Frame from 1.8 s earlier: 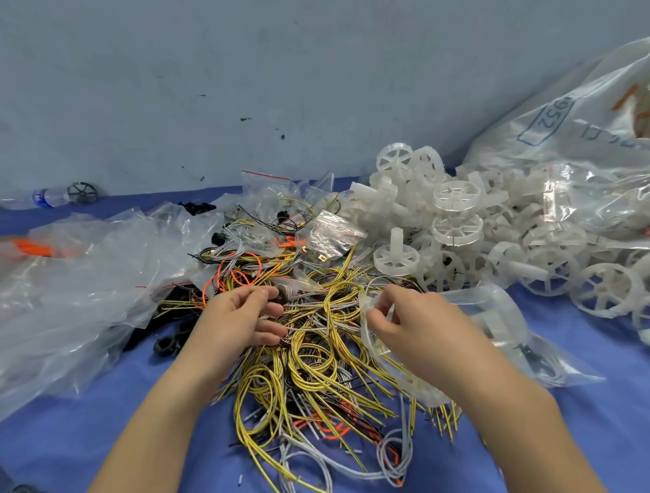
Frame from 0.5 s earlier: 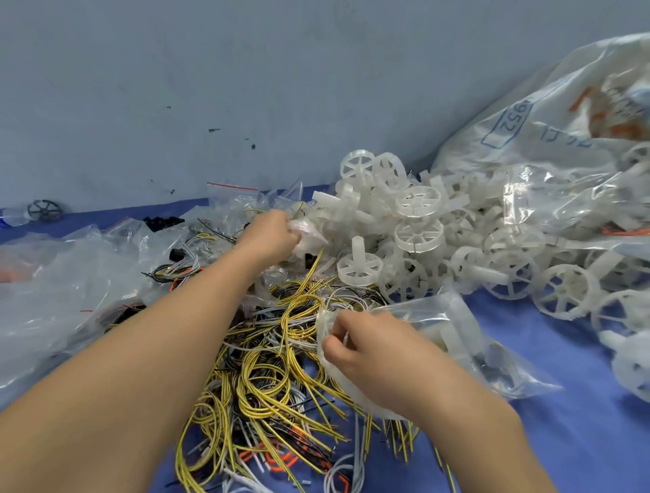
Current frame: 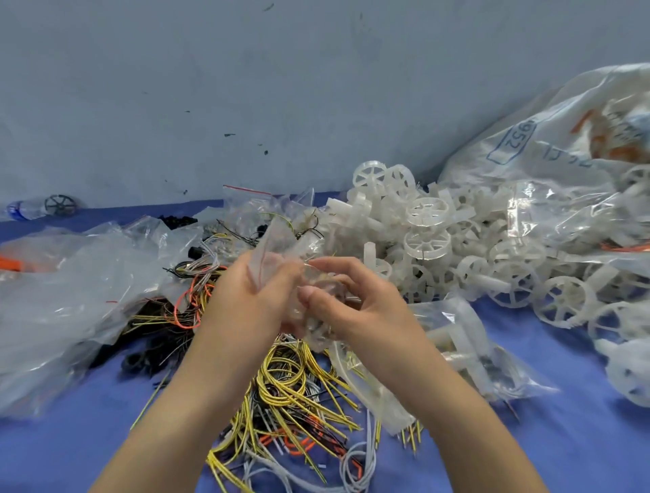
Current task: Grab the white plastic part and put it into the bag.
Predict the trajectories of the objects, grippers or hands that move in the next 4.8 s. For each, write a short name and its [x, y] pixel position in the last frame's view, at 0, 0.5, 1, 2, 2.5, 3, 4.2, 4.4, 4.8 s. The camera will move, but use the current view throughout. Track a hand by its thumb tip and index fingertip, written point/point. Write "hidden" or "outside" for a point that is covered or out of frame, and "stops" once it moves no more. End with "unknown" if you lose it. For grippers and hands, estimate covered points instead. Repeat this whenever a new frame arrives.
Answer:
clear zip bag with white plastic wheels: [442, 354] [442, 354] [437, 350] [451, 347] [459, 346] [432, 359] [397, 303] [390, 295] [394, 292]
small clear pouch of hardware: [295, 272] [295, 305] [303, 328] hidden hidden hidden [405, 303] [399, 297] [405, 295]
left hand: [301, 261]/[310, 266] [307, 312]/[311, 304] [298, 329]/[308, 331] unknown
right hand: [302, 291]/[306, 267] [333, 273]/[326, 263] [346, 326]/[357, 319] [341, 295]/[353, 301] [339, 303]/[349, 308] [356, 265]/[362, 289] [422, 187]/[418, 177] [421, 181]/[420, 168] [434, 174]/[431, 159]

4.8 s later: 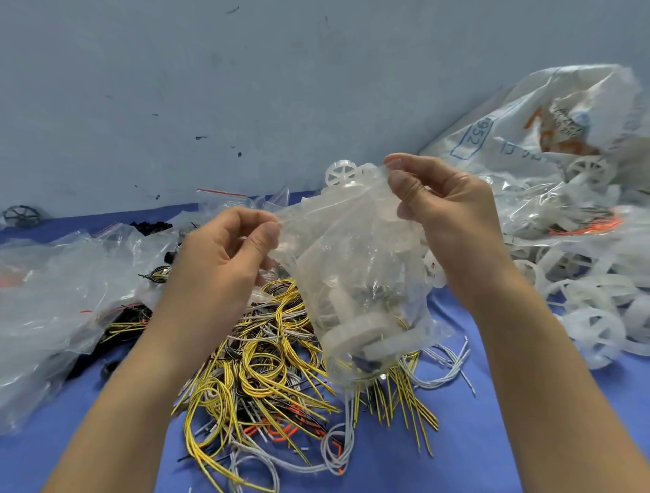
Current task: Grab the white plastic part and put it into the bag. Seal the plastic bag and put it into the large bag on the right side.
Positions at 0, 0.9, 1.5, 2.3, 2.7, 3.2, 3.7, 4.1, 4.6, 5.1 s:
clear zip bag with white plastic wheels: [357, 280] [344, 286] [349, 286] [353, 314] [342, 323] [345, 337] [342, 332] [346, 330] [365, 297] [356, 299]
small clear pouch of hardware: [370, 283] [366, 293] [371, 294] [372, 313] [359, 311] [359, 315] [359, 318] [361, 316] [381, 296] [373, 298]
left hand: [279, 221]/[284, 226] [270, 209]/[277, 217] [274, 202]/[279, 173] [288, 218]/[296, 218] [329, 214]/[321, 241] [335, 210]/[319, 232] [333, 197]/[319, 234] [343, 206]/[324, 239] [292, 214]/[273, 268] [266, 205]/[246, 263]
right hand: [392, 171]/[388, 158] [396, 187]/[395, 173] [410, 184]/[403, 176] [385, 202]/[379, 190] [340, 207]/[335, 189] [336, 211]/[328, 214] [334, 216]/[328, 221] [354, 207]/[348, 221] [418, 188]/[411, 198] [402, 190]/[392, 201]

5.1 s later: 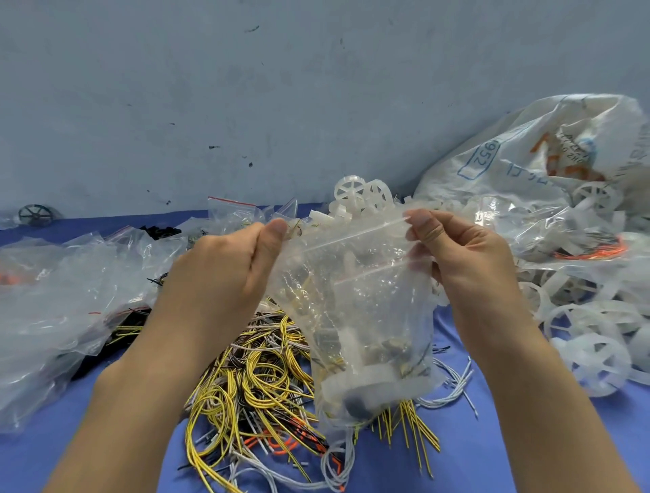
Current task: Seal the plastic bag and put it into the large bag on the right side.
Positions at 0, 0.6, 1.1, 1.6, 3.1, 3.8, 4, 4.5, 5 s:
clear zip bag with white plastic wheels: [364, 315] [360, 324] [378, 309] [385, 300] [372, 330] [368, 328] [365, 326] [369, 327] [374, 323]
small clear pouch of hardware: [381, 315] [375, 319] [383, 306] [409, 306] [389, 336] [384, 330] [381, 328] [391, 324] [399, 320]
left hand: [282, 220]/[259, 275] [360, 226]/[352, 244] [344, 230]/[322, 258] [314, 251]/[297, 273] [324, 233]/[324, 251] [319, 235]/[317, 268] [329, 230]/[326, 268] [317, 234]/[312, 275] [301, 237]/[297, 278]
right hand: [413, 211]/[402, 221] [360, 216]/[353, 217] [405, 194]/[398, 199] [444, 197]/[439, 200] [323, 237]/[324, 242] [326, 238]/[329, 242] [325, 235]/[331, 244] [352, 235]/[350, 244] [396, 233]/[395, 240]

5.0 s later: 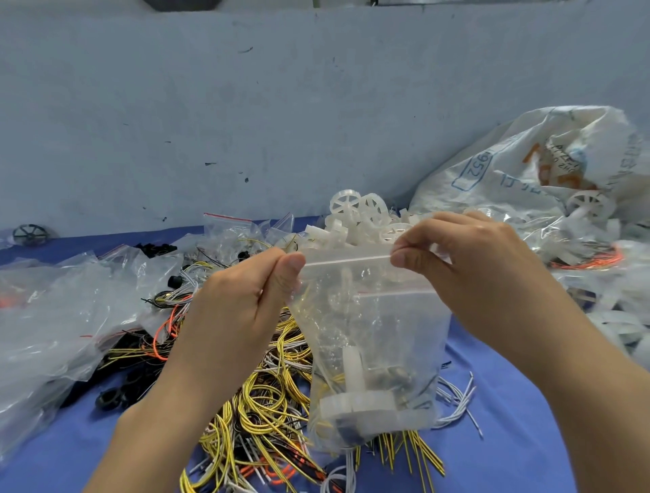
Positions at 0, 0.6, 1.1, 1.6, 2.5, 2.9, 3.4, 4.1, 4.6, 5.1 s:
clear zip bag with white plastic wheels: [371, 344] [383, 337] [429, 326] [487, 328] [467, 320] outside hidden outside outside [548, 243]
small clear pouch of hardware: [396, 341] [389, 339] [387, 335] [401, 334] [408, 326] [480, 315] outside hidden hidden hidden
left hand: [294, 257]/[291, 298] [279, 256]/[278, 299] [421, 226]/[400, 234] [436, 226]/[401, 241] [344, 249]/[314, 267] [375, 258]/[361, 263] outside [571, 197]/[578, 194] [524, 232]/[538, 225] [489, 239]/[496, 223]
right hand: [391, 250]/[390, 257] [436, 245]/[441, 251] [415, 235]/[414, 247] [429, 241]/[408, 243] [440, 229]/[434, 235] [524, 206]/[519, 216] outside outside [609, 284]/[593, 275] [509, 231]/[508, 230]

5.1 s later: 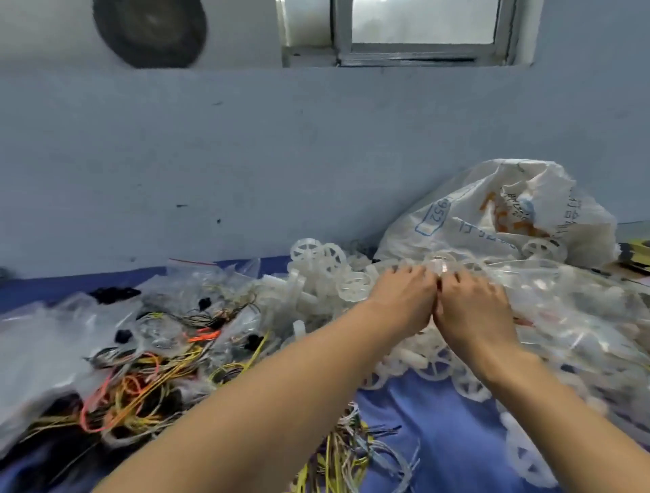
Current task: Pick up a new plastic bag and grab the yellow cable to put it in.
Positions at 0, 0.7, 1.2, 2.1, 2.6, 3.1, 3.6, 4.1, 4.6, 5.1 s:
clear zip bag with red strip: hidden outside [55, 306] [253, 366] [261, 376] [290, 395] [321, 453] [328, 454] [341, 452] [334, 443]
left hand: [422, 296]/[430, 279] outside [121, 358]/[127, 310] [174, 384]/[196, 379] [149, 382]/[164, 378] [185, 402]/[196, 405] [192, 404]/[202, 413] [135, 410]/[147, 418] [213, 399]/[206, 418] [165, 370]/[163, 375]
right hand: [439, 290]/[440, 287] [145, 359]/[155, 349] [151, 300]/[138, 312] [313, 361]/[303, 351] [351, 339]/[335, 354] [386, 360]/[385, 372] [245, 395]/[262, 398] [211, 449]/[233, 425] [229, 467]/[257, 445] [241, 449]/[255, 458]

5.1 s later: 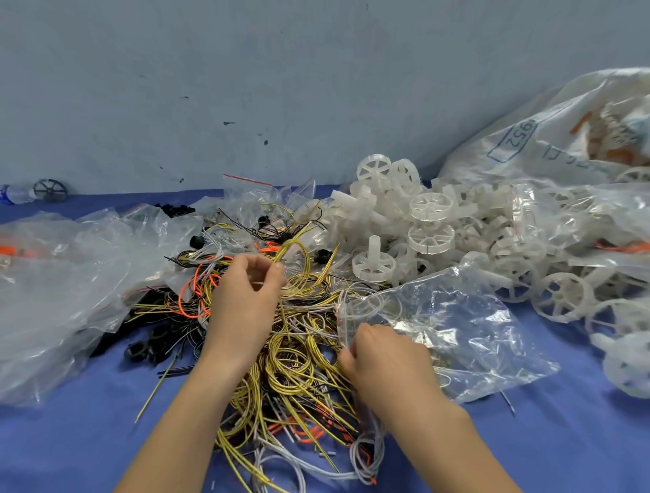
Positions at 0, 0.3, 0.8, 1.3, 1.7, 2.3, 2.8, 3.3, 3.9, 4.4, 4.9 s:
clear zip bag with red strip: [442, 341] [442, 343] [437, 335] [440, 335] [449, 334] [432, 328] [410, 321] [403, 331] [398, 336] stops
coiled yellow cable: [286, 264] [277, 272] [279, 281] [281, 291] [283, 301] [358, 317] [439, 313] [437, 329] [435, 347] [428, 346] [429, 345]
left hand: [281, 261]/[278, 265] [254, 272]/[266, 256] [355, 296]/[353, 318] [332, 307]/[340, 308] [266, 277]/[286, 272] [347, 317]/[364, 328] [410, 312]/[417, 317] [371, 331]/[382, 335] [139, 318]/[150, 302] [137, 326]/[156, 317] [196, 338]/[217, 328]
right hand: [347, 339]/[360, 347] [359, 336]/[366, 355] [359, 308]/[357, 329] [397, 285]/[401, 303] [387, 294]/[392, 312] [360, 317]/[361, 325] [350, 320]/[348, 326] [375, 294]/[376, 307] [336, 299]/[339, 316] [325, 302]/[328, 318] [331, 300]/[334, 317]

